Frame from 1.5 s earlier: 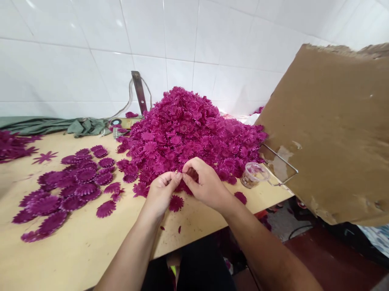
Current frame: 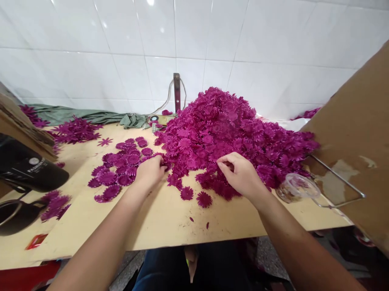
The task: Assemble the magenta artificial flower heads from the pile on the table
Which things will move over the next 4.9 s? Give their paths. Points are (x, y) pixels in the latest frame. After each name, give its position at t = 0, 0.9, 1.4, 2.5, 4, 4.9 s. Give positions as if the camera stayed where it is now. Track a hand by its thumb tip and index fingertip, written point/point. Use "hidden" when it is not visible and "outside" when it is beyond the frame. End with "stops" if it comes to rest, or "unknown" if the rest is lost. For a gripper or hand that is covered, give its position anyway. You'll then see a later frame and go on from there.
stack of magenta fabric petals: hidden hidden hidden (253, 161) (216, 163) hidden
left hand: (165, 166)/(163, 167) (208, 186)/(205, 178) (208, 199)/(208, 196) (221, 189)/(221, 192) (216, 159)/(212, 170) (222, 149)/(219, 140)
right hand: (221, 163)/(217, 165) (302, 166)/(297, 164) (297, 191)/(290, 186) (249, 162)/(249, 164) (219, 154)/(221, 168) (228, 141)/(229, 133)

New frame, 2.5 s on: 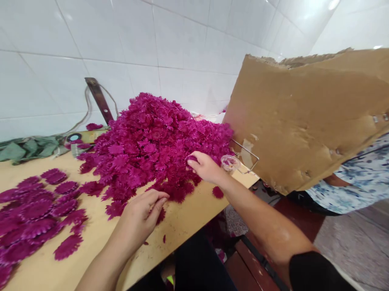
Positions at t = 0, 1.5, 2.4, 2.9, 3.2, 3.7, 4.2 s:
stack of magenta fabric petals: (191, 159) (156, 174) hidden hidden hidden hidden hidden
left hand: (165, 199)/(169, 200) (155, 170)/(155, 182) (158, 159)/(155, 149) (146, 153)/(162, 145) (143, 152)/(156, 143) (145, 151)/(166, 142) (143, 150)/(166, 140)
right hand: (188, 161)/(188, 163) (155, 165)/(163, 177) (160, 149)/(163, 140) (154, 136)/(152, 139) (145, 146)/(140, 144) (156, 141)/(163, 137) (153, 147)/(162, 137)

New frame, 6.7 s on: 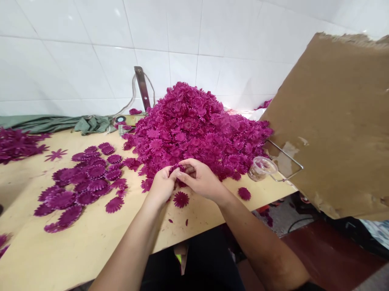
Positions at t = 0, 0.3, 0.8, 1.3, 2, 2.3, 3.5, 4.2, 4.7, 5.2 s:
stack of magenta fabric petals: (181, 170) (183, 167) (187, 166) (187, 172) (181, 168) (181, 177) (175, 179) (179, 178) (184, 174) (192, 159)
left hand: (187, 168)/(180, 176) (188, 162)/(180, 170) (192, 160)/(189, 171) (191, 169)/(191, 180) (187, 172)/(186, 177) (185, 177)/(183, 180) (177, 176)/(175, 182) (181, 178)/(177, 177) (190, 173)/(183, 170) (198, 162)/(195, 153)
right hand: (176, 174)/(177, 167) (179, 173)/(178, 165) (188, 168)/(186, 164) (184, 176)/(190, 167) (181, 165)/(182, 167) (208, 144)/(206, 144) (211, 157)/(209, 157) (210, 147)/(217, 155) (201, 154)/(202, 151) (194, 155)/(195, 161)

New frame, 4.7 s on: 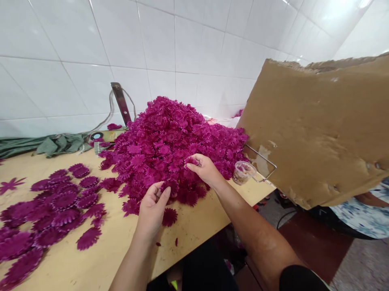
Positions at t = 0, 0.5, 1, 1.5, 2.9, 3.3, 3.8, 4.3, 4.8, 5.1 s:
stack of magenta fabric petals: (169, 189) (176, 172) (172, 178) (171, 181) (163, 182) (165, 183) (173, 184) (166, 187) (172, 184) (168, 184)
left hand: (175, 187)/(168, 184) (183, 175)/(180, 165) (174, 176)/(169, 175) (180, 179)/(173, 175) (166, 178)/(164, 182) (168, 180)/(167, 181) (176, 184)/(173, 177) (169, 182)/(166, 179) (173, 180)/(170, 173) (169, 181)/(168, 176)
right hand: (186, 165)/(186, 163) (178, 168)/(180, 174) (191, 159)/(195, 160) (187, 161)/(197, 154) (177, 171)/(182, 175) (177, 169)/(183, 176) (174, 165)/(183, 182) (185, 160)/(188, 164) (184, 164)/(186, 167) (184, 164)/(188, 170)

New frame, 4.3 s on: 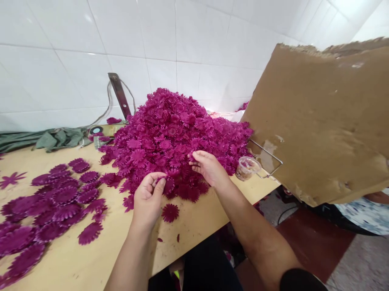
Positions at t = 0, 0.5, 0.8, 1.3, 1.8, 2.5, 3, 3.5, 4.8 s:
stack of magenta fabric petals: (167, 183) (173, 180) (170, 180) (175, 178) (176, 181) (173, 176) (175, 177) (171, 180) (168, 183)
left hand: (170, 178)/(167, 175) (174, 176)/(171, 169) (170, 177)/(169, 172) (179, 182)/(175, 166) (177, 178)/(171, 176) (177, 180)/(170, 165) (181, 182)/(177, 169) (173, 179)/(166, 176) (171, 174)/(167, 188)
right hand: (187, 155)/(190, 159) (186, 160)/(188, 163) (186, 160)/(190, 166) (177, 166)/(188, 172) (175, 163)/(188, 172) (178, 168)/(177, 169) (177, 168)/(191, 178) (195, 151)/(201, 159) (171, 173)/(172, 168)

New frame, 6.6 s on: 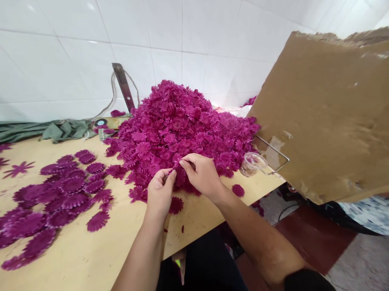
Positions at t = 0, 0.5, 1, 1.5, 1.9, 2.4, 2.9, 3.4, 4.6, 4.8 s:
left hand: (180, 171)/(175, 173) (181, 173)/(177, 171) (186, 175)/(180, 162) (178, 172)/(178, 170) (183, 173)/(178, 167) (182, 171)/(181, 175) (175, 167)/(175, 179) (181, 172)/(177, 181) (176, 167)/(174, 174) (178, 169)/(176, 172)
right hand: (181, 160)/(178, 166) (188, 155)/(190, 155) (179, 161)/(194, 169) (187, 147)/(194, 158) (184, 160)/(184, 149) (180, 161)/(182, 168) (172, 175)/(172, 174) (195, 147)/(197, 140) (181, 161)/(189, 164) (182, 157)/(196, 164)

